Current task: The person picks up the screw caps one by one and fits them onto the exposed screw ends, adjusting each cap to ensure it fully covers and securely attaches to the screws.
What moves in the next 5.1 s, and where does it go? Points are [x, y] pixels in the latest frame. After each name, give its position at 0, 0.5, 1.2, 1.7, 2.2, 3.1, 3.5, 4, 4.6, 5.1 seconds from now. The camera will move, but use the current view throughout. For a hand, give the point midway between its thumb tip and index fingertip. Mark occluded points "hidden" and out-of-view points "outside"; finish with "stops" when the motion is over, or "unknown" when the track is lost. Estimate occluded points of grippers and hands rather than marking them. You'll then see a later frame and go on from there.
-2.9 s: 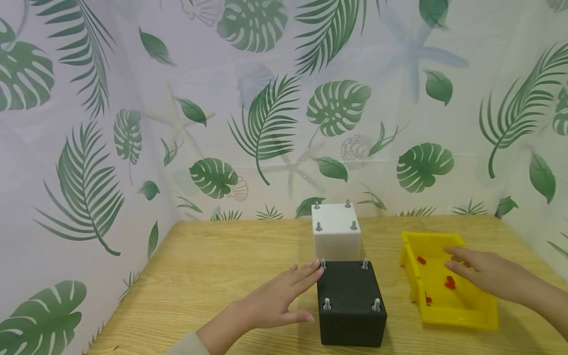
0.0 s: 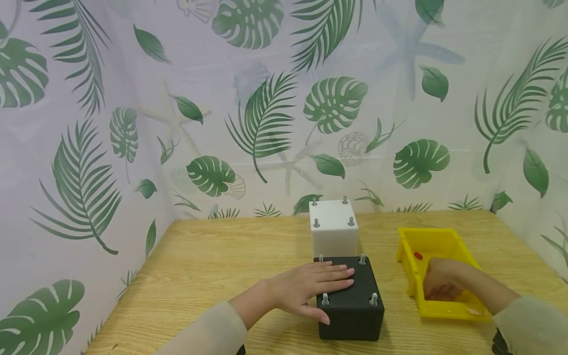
small red screw cap: hidden hidden hidden hidden hidden [431, 278] [432, 276] [428, 273] [413, 267] [398, 263]

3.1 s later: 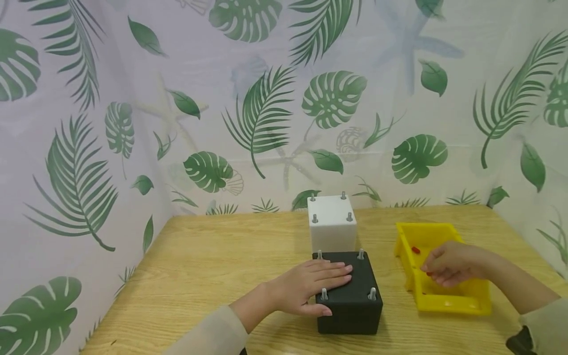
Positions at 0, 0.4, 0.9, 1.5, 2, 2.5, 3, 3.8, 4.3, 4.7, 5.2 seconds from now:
small red screw cap: [429, 273] [429, 271] [425, 268] [411, 261] [396, 258] [386, 251] [379, 249] [362, 244] [349, 242] [339, 243] [328, 244]
right hand: [421, 263] [421, 261] [417, 258] [405, 253] [391, 250] [381, 244] [375, 241] [360, 237] [350, 235] [342, 236] [333, 238]

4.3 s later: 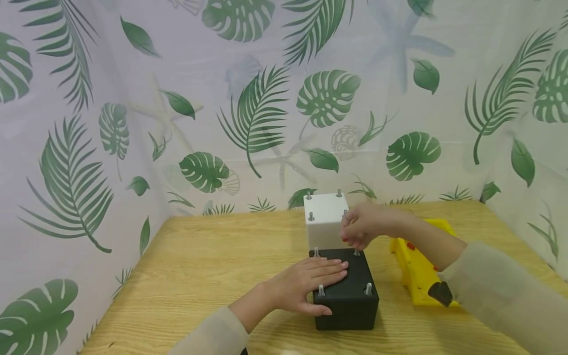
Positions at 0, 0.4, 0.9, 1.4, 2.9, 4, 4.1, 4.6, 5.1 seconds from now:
small red screw cap: [345, 240] [334, 240] [324, 241] [319, 247] [316, 251] stops
right hand: [345, 232] [337, 234] [329, 236] [324, 239] [322, 245] [340, 233] [344, 232] [359, 232] [377, 237]

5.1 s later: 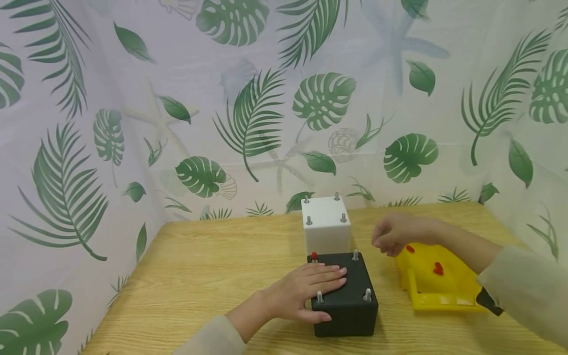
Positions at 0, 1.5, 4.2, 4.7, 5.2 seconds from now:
right hand: [375, 240] [424, 268] [413, 273] [416, 277] [415, 277]

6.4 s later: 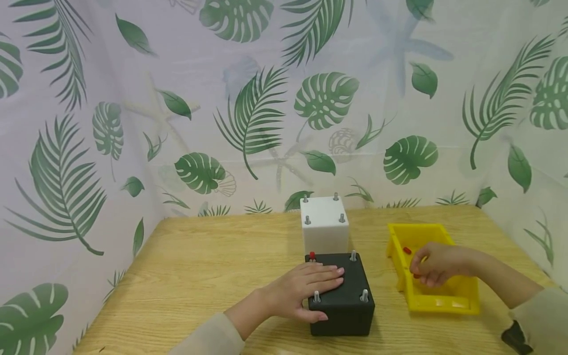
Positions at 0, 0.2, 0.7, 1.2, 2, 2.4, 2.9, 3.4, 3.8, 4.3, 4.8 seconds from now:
small red screw cap: [416, 276] [418, 276] [420, 270] [421, 266] [410, 266] [401, 269] [392, 272] [382, 273] [369, 270] [353, 276] [339, 284]
right hand: [411, 266] [413, 265] [414, 260] [414, 257] [405, 256] [398, 258] [389, 261] [380, 262] [370, 260] [354, 264] [341, 272]

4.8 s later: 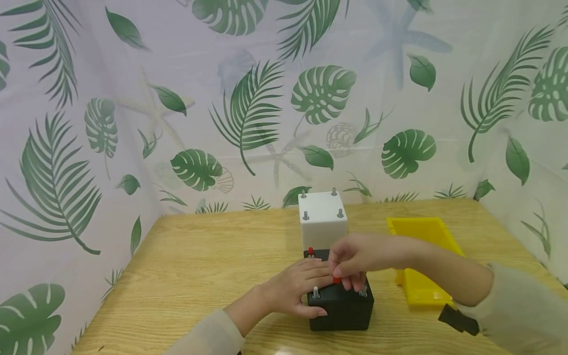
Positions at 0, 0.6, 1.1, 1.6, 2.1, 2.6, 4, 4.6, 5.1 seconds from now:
small red screw cap: [337, 280] [321, 284] [316, 291] stops
right hand: [340, 268] [324, 271] [320, 278] [320, 280] [321, 277] [335, 265] [379, 250] [403, 245] [419, 251]

